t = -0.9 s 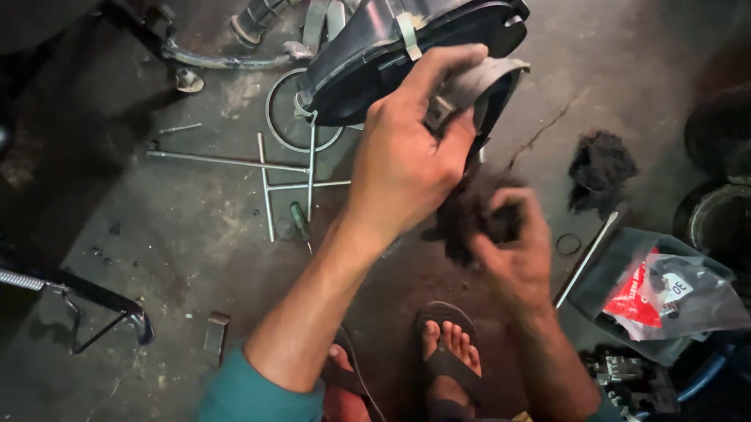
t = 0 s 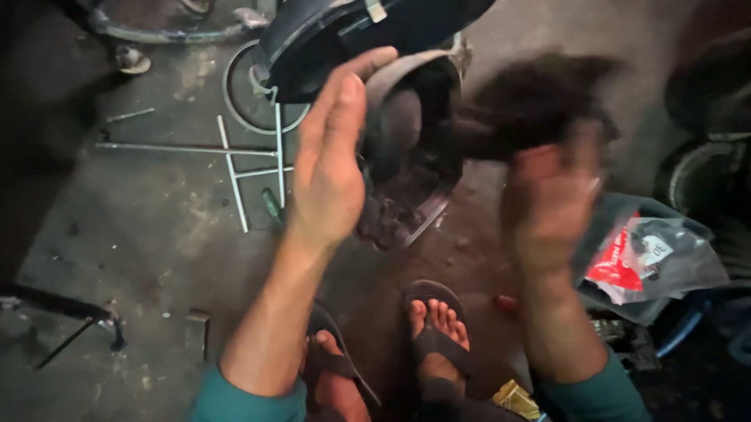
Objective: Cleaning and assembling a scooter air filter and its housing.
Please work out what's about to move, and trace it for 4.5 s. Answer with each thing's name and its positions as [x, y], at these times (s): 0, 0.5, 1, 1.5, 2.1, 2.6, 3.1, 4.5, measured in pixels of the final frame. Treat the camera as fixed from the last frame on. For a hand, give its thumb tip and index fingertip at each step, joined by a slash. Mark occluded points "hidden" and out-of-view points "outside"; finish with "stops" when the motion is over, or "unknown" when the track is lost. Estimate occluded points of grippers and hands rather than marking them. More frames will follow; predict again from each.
gray plastic housing cover: [408, 147] [393, 163] [373, 225] [377, 216] [353, 217] [368, 182] [366, 164] [352, 184]
dark cleaning rag: [540, 105] [464, 179] [462, 100] [457, 130] [432, 136] [379, 198] [363, 214] [367, 309]
left hand: [341, 80]/[391, 58] [361, 92]/[389, 75] [406, 87]/[418, 90] [404, 87]/[421, 81] [389, 64]/[408, 63] [369, 78]/[389, 69] [357, 80]/[380, 74] [347, 97]/[361, 86]
right hand: [514, 164]/[520, 131] [456, 202]/[460, 199] [432, 182]/[404, 135] [424, 172]/[397, 130] [371, 216]/[379, 168] [355, 216]/[364, 168] [344, 285]/[357, 233] [392, 276]/[384, 269]

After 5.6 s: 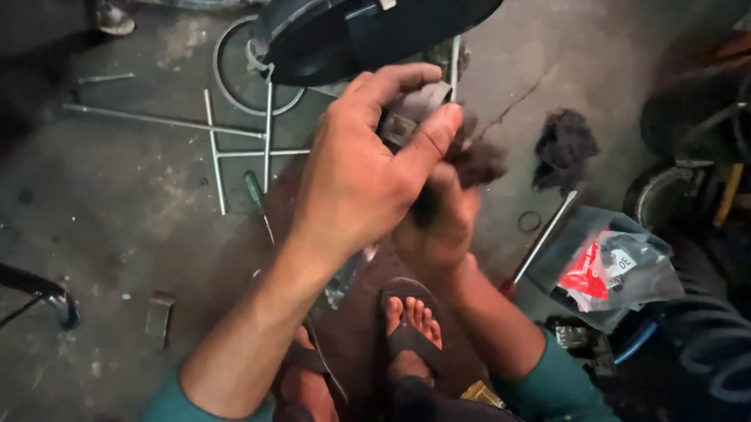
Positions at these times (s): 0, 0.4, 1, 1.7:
gray plastic housing cover: [397, 147] [376, 167] [378, 197] [542, 176]
dark cleaning rag: [467, 162] [479, 193] [459, 286] hidden
left hand: [441, 108]/[423, 72] [375, 159]/[369, 93] [333, 353]/[364, 328] unknown
right hand: [421, 192]/[399, 182] [483, 207]/[493, 170] [494, 199]/[462, 190] [590, 214]/[562, 184]

